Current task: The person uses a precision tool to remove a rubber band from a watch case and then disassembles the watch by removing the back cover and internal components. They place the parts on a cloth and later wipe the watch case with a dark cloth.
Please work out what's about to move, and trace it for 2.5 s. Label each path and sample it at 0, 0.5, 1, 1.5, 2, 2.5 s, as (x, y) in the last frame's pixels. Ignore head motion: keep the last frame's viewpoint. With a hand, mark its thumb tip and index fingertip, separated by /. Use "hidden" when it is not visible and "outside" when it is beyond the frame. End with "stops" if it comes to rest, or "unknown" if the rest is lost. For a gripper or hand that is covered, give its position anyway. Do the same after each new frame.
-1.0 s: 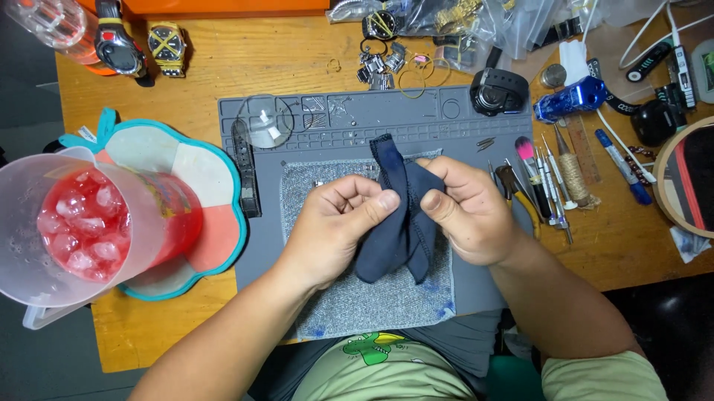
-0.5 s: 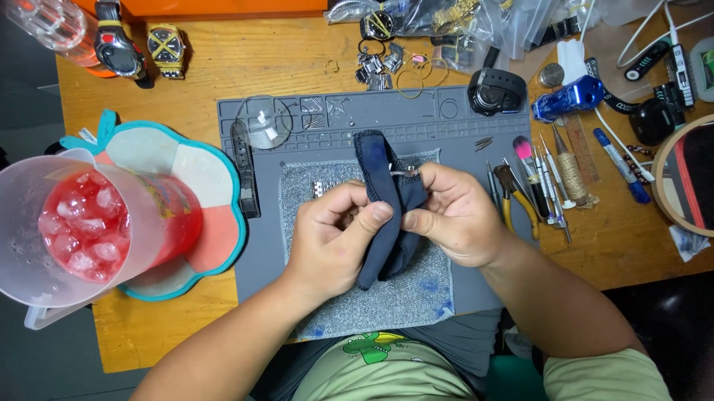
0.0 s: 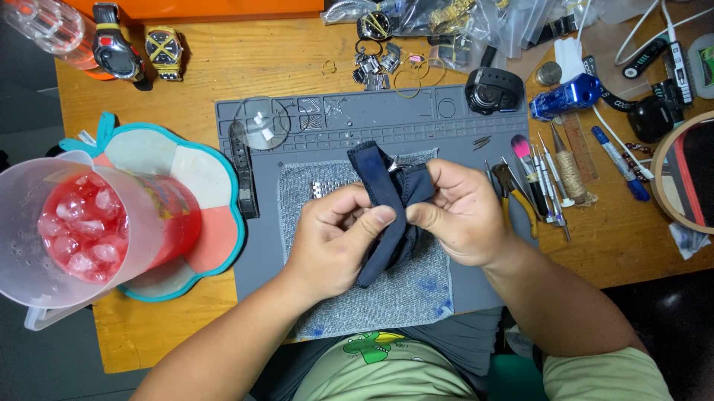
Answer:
dark navy cloth: (390, 208) (381, 208) (394, 225) (383, 204) (386, 213) (381, 197)
silver metal watch case: (398, 172) (390, 177) (404, 188) (396, 197) (397, 194) (379, 189)
left hand: (384, 207)/(385, 219) (365, 192)/(368, 220) (393, 214)/(389, 221) (379, 196)/(374, 203) (388, 194)/(390, 201) (351, 188)/(355, 172)
right hand: (404, 206)/(406, 200) (404, 214)/(394, 210) (412, 222)/(410, 216) (407, 198)/(407, 225) (418, 176)/(415, 215) (407, 207)/(389, 168)

